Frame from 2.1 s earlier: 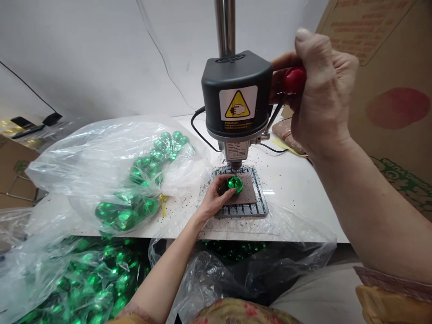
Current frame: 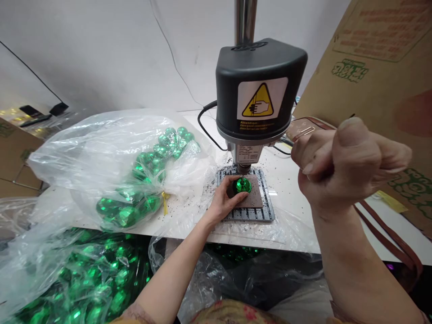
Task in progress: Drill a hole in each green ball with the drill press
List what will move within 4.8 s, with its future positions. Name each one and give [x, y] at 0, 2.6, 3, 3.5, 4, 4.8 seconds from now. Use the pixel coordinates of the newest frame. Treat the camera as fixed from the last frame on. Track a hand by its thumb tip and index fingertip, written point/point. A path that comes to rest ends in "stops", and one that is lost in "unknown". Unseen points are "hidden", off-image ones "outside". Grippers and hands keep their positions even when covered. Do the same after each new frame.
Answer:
drill press lever with red knob: [292, 144] [291, 134] [295, 137] [302, 136] [305, 138] [309, 136]
shiny green ball: hidden hidden [217, 186] [225, 186] [226, 182] [241, 182]
right hand: [334, 124]/[309, 177] [341, 84]/[320, 138] [346, 82]/[319, 139] [353, 79]/[323, 144] [352, 79]/[324, 146] [355, 80]/[322, 148]

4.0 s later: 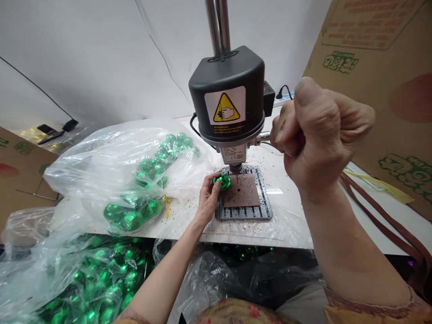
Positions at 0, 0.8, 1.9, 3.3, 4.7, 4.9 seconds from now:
drill press lever with red knob: [269, 139] [272, 136] [268, 140] [267, 139] [265, 129] [266, 133]
shiny green ball: [222, 183] [237, 182] [239, 186] [239, 186] hidden hidden
shiny green ball: hidden hidden hidden hidden [191, 163] [199, 186]
left hand: [221, 179]/[221, 175] [236, 180]/[230, 173] [241, 190]/[237, 178] [241, 191]/[236, 178] [198, 164]/[195, 167] [205, 184]/[197, 178]
right hand: [297, 85]/[286, 145] [298, 85]/[286, 146] [292, 127]/[279, 171] [288, 127]/[284, 170] [291, 79]/[279, 134] [294, 79]/[281, 133]

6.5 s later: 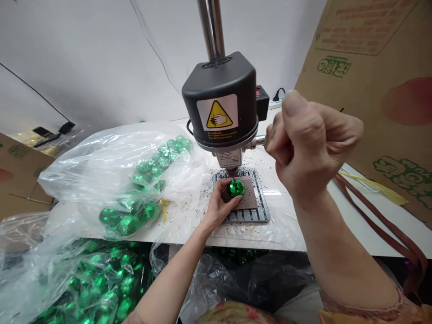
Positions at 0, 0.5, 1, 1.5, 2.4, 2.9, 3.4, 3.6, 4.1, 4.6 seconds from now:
drill press lever with red knob: [263, 141] [260, 146] [262, 147] [265, 151] [255, 141] [255, 139] [261, 140] [261, 140] [266, 142] [269, 141]
shiny green ball: hidden hidden hidden hidden hidden hidden [185, 170] [200, 192] [218, 189] [231, 187]
left hand: [241, 196]/[232, 181] [241, 196]/[233, 182] [240, 196]/[232, 182] [241, 196]/[233, 182] [205, 199]/[206, 193] unknown
right hand: [282, 99]/[277, 155] [280, 137]/[273, 178] [273, 160]/[280, 192] [264, 174]/[276, 200] [283, 85]/[270, 135] [281, 94]/[271, 140] [284, 94]/[273, 144] [286, 97]/[272, 150] [288, 97]/[276, 151] [284, 95]/[276, 153]

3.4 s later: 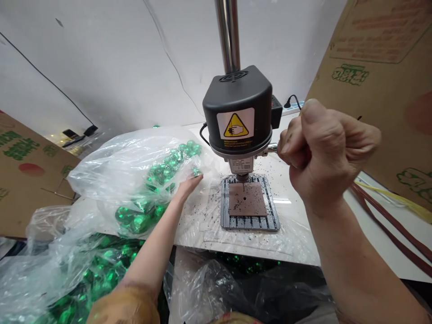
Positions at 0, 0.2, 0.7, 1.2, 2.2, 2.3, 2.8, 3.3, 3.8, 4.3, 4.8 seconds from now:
drill press lever with red knob: [276, 148] [276, 149] [281, 151] [285, 150] [281, 152] [280, 153] [280, 156] [280, 162] [276, 153] [272, 153] [273, 153]
shiny green ball: [195, 173] [210, 196] [228, 193] [240, 193] [246, 194] [245, 194] [246, 194] [245, 195] [255, 251] hidden hidden
left hand: [205, 177]/[201, 173] [215, 197]/[207, 187] [230, 195]/[223, 184] [247, 200]/[237, 184] [253, 201]/[243, 185] [252, 201]/[243, 185] [252, 201]/[243, 186] [252, 202]/[243, 186] [265, 257]/[256, 234] [208, 198]/[211, 194] unknown
right hand: [301, 108]/[288, 153] [302, 111]/[287, 158] [305, 111]/[291, 159] [301, 110]/[291, 161] [296, 150]/[293, 188] [295, 153]/[295, 190] [286, 170]/[298, 200] [279, 182]/[289, 208] [299, 108]/[289, 155] [299, 111]/[287, 153] [302, 113]/[286, 155]

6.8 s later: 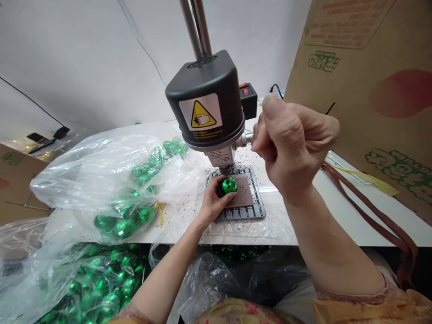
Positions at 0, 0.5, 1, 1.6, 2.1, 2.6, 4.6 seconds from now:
drill press lever with red knob: [251, 140] [248, 140] [247, 140] [247, 144] [247, 148] [243, 144] [240, 142]
right hand: [260, 100]/[258, 153] [262, 102]/[258, 154] [258, 112]/[256, 158] [263, 141]/[260, 177] [260, 158]/[263, 185] [262, 121]/[260, 164] [262, 89]/[251, 133]

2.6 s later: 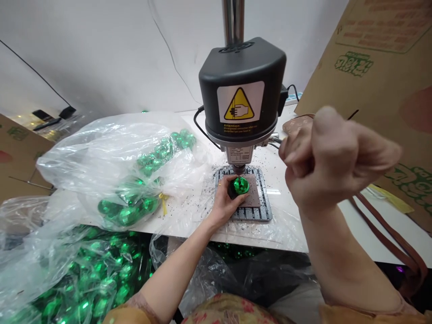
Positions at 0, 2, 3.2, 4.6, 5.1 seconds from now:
drill press lever with red knob: [279, 141] [277, 139] [291, 141] [284, 144] [282, 147]
right hand: [311, 117]/[295, 166] [321, 79]/[296, 130] [329, 81]/[300, 146] [310, 138]/[288, 177] [296, 158]/[286, 188]

